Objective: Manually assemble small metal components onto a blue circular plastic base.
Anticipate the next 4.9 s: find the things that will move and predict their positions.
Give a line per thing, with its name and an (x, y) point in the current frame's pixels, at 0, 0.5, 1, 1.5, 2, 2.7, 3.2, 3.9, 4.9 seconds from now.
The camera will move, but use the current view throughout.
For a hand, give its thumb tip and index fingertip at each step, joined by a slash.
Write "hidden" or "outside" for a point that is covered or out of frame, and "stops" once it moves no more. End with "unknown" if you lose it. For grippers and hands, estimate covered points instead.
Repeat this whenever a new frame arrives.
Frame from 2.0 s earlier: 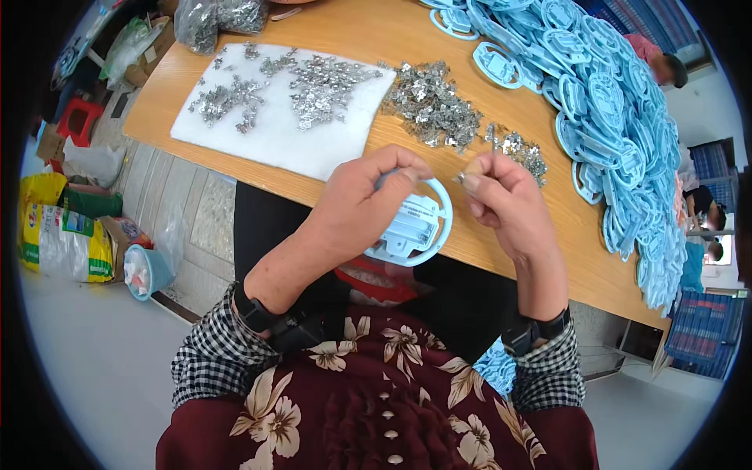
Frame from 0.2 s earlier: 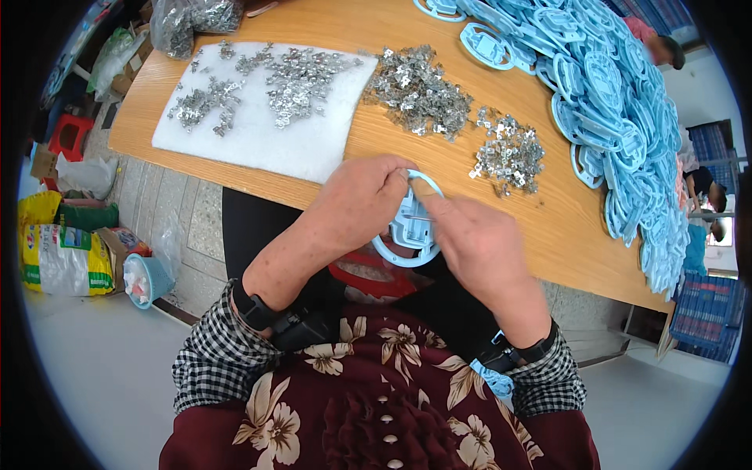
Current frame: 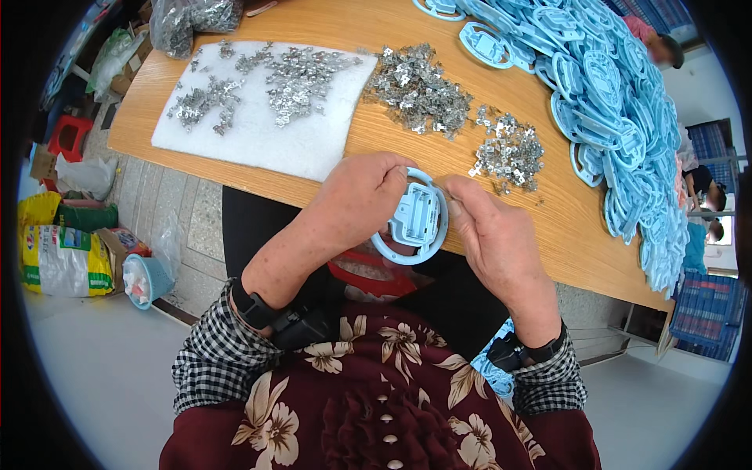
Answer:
blue circular plastic base: (409, 216) (409, 217) (409, 217) (420, 223) (441, 232) (411, 231) (459, 266) hidden hidden
thin metal pick tool: hidden hidden hidden (464, 187) (495, 207) (473, 203) (511, 236) (556, 363) hidden
left hand: (402, 168)/(412, 169) (399, 168)/(409, 172) (401, 169)/(407, 171) (409, 177)/(424, 177) (421, 210)/(441, 187) (435, 233)/(455, 235) (468, 250)/(502, 263) (454, 283)/(460, 278) (313, 272)/(309, 272)
right hand: (451, 214)/(442, 184) (457, 220)/(439, 189) (457, 204)/(442, 193) (461, 203)/(455, 203) (502, 211)/(479, 202) (448, 232)/(446, 217) (502, 264)/(480, 264) (547, 358)/(537, 361) (589, 236)/(582, 227)

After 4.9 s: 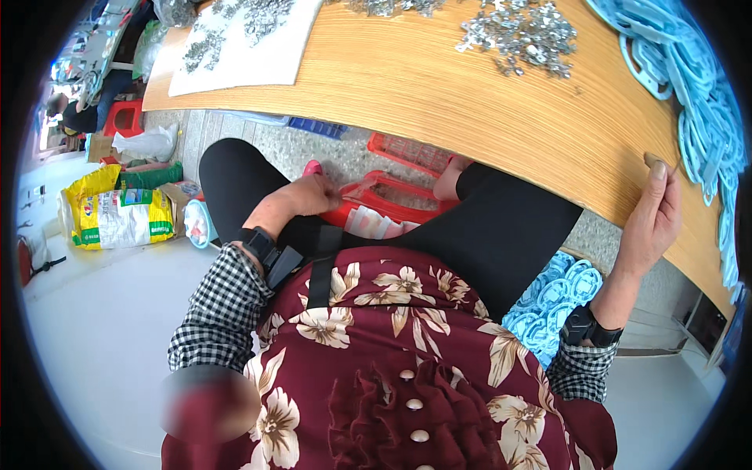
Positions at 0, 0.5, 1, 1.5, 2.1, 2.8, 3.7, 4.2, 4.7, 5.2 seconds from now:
pink and white folded cloth: (376, 223) (376, 223) (376, 223) (376, 223) (368, 254) (300, 223) (339, 274) (362, 284) stops
left hand: (338, 197)/(337, 198) (362, 231)/(363, 225) (344, 231)/(342, 226) (337, 222)/(327, 215) (335, 240)/(346, 222) (307, 238)/(307, 249) (362, 245)/(367, 222) (381, 271)/(391, 251) (389, 271)/(392, 261) (349, 291)/(358, 288)
right hand: (659, 168)/(650, 156) (656, 183)/(654, 185) (658, 185)/(659, 187) (664, 175)/(663, 170) (664, 188)/(666, 184) (651, 180)/(659, 182) stops

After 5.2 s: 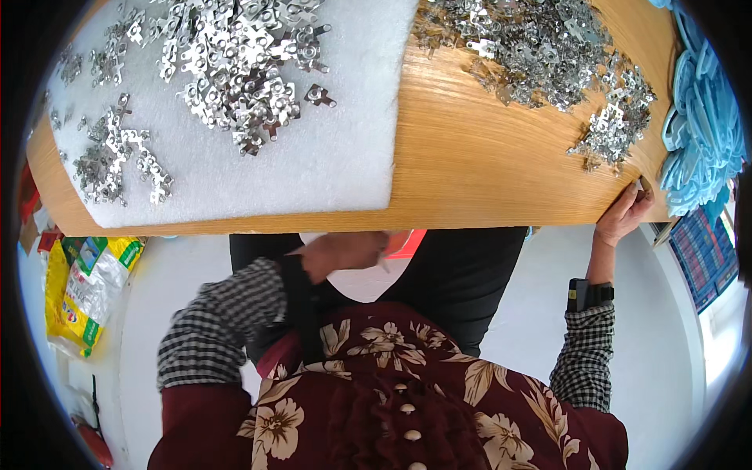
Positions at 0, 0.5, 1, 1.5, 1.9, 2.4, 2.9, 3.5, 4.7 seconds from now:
pink and white folded cloth: (396, 241) (363, 240) (390, 244) (387, 241) hidden hidden hidden hidden hidden
left hand: (379, 246)/(382, 237) (329, 196)/(328, 180) (395, 245)/(386, 228) (369, 214)/(367, 193) (371, 216)/(370, 205) (361, 191)/(352, 190) (363, 180)/(345, 160) (573, 234)/(545, 210) unknown
right hand: (635, 183)/(639, 176) (635, 182)/(640, 176) (634, 181)/(639, 174) (636, 181)/(641, 175) (635, 186)/(642, 178) (632, 179)/(634, 168) stops

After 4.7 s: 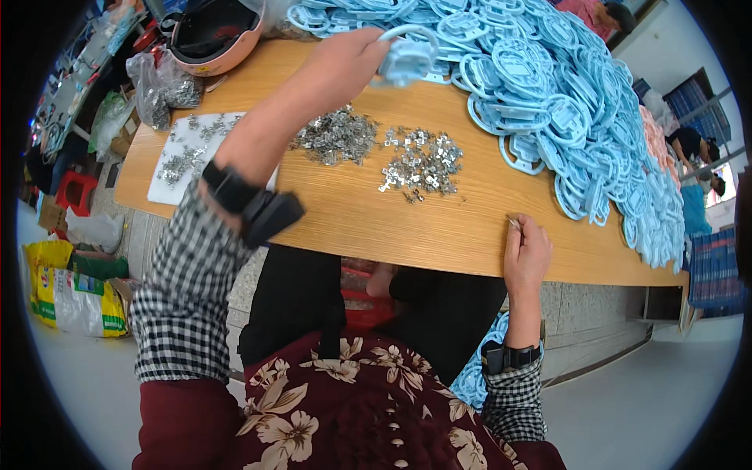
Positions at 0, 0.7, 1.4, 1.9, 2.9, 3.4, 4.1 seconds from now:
blue circular plastic base: (405, 56) (417, 225) (403, 223) (389, 233) (387, 256) (371, 262) (377, 236)
thin metal pick tool: (512, 221) (488, 221) (469, 227) (491, 209) (467, 209) (440, 209) (430, 235)
small metal contact clip: hidden hidden hidden (468, 203) (430, 222) (417, 241) hidden
left hand: (386, 44)/(380, 57) (387, 199)/(406, 203) (378, 206)/(393, 199) (401, 210)/(407, 207) (417, 225)/(412, 235) (407, 244)/(403, 244) (376, 204)/(387, 202)
right hand: (514, 227)/(517, 222) (458, 223)/(450, 224) (442, 232)/(433, 235) (472, 216)/(476, 209) (451, 215)/(453, 214) (424, 239)/(424, 243) (408, 226)/(413, 222)

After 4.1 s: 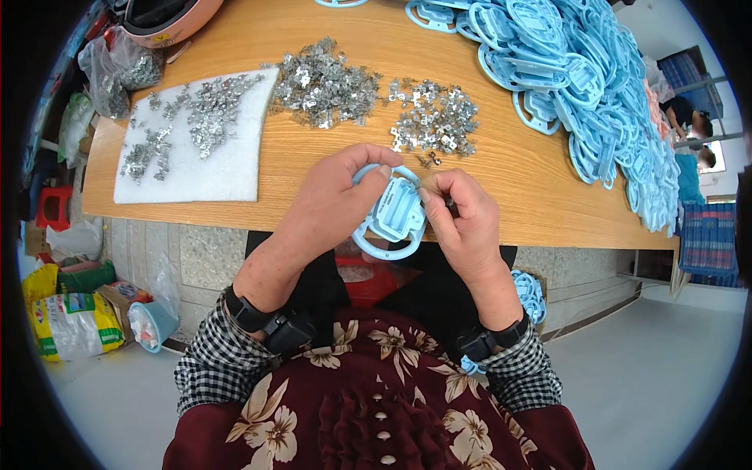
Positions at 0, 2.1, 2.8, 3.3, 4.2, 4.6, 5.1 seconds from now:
blue circular plastic base: (390, 211) (408, 233) (360, 198) (364, 192) (354, 219) stops
thin metal pick tool: (450, 204) (447, 182) (396, 188) (383, 200) (387, 102) (385, 111) (397, 116)
left hand: (384, 172)/(395, 168) (386, 198)/(406, 162) (371, 180)/(398, 161) (374, 177)/(407, 162) (347, 176)/(358, 181) (346, 160)/(355, 166) (365, 162)/(371, 167)
right hand: (424, 196)/(429, 190) (443, 201)/(425, 199) (405, 212)/(401, 193) (397, 222)/(394, 189) (393, 120)/(401, 117) (379, 137)/(392, 127) (380, 156)/(390, 148)

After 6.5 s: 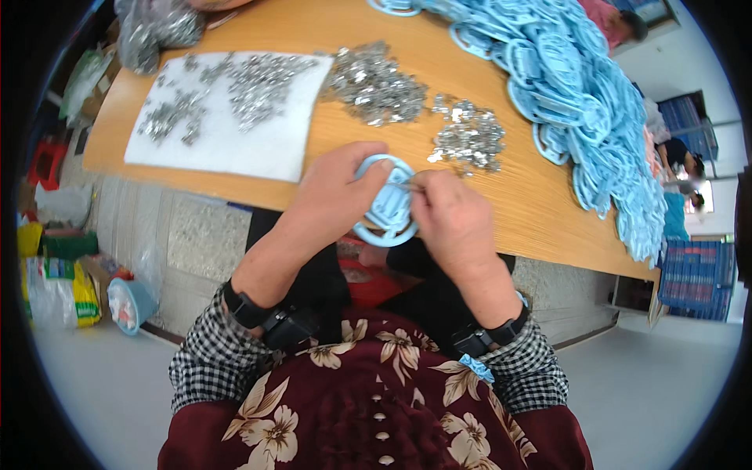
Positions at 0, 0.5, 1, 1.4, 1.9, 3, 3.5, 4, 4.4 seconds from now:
blue circular plastic base: (387, 202) (365, 206) (384, 204) (382, 203) (403, 224) (368, 195) (375, 197) (371, 203) (408, 199)
thin metal pick tool: (408, 188) (371, 188) (430, 197) (442, 181) (449, 180) (397, 191) (405, 194) (409, 195) (460, 182)
left hand: (384, 167)/(379, 153) (367, 172)/(368, 161) (381, 167)/(377, 159) (379, 166)/(379, 156) (399, 196)/(406, 162) (363, 160)/(407, 183) (373, 169)/(415, 188) (371, 173)/(421, 189) (388, 174)/(420, 176)
right hand: (415, 196)/(420, 187) (400, 202)/(406, 192) (439, 209)/(432, 177) (433, 197)/(434, 181) (435, 196)/(417, 202) (411, 199)/(412, 204) (418, 202)/(417, 209) (422, 202)/(416, 213) (459, 195)/(445, 180)

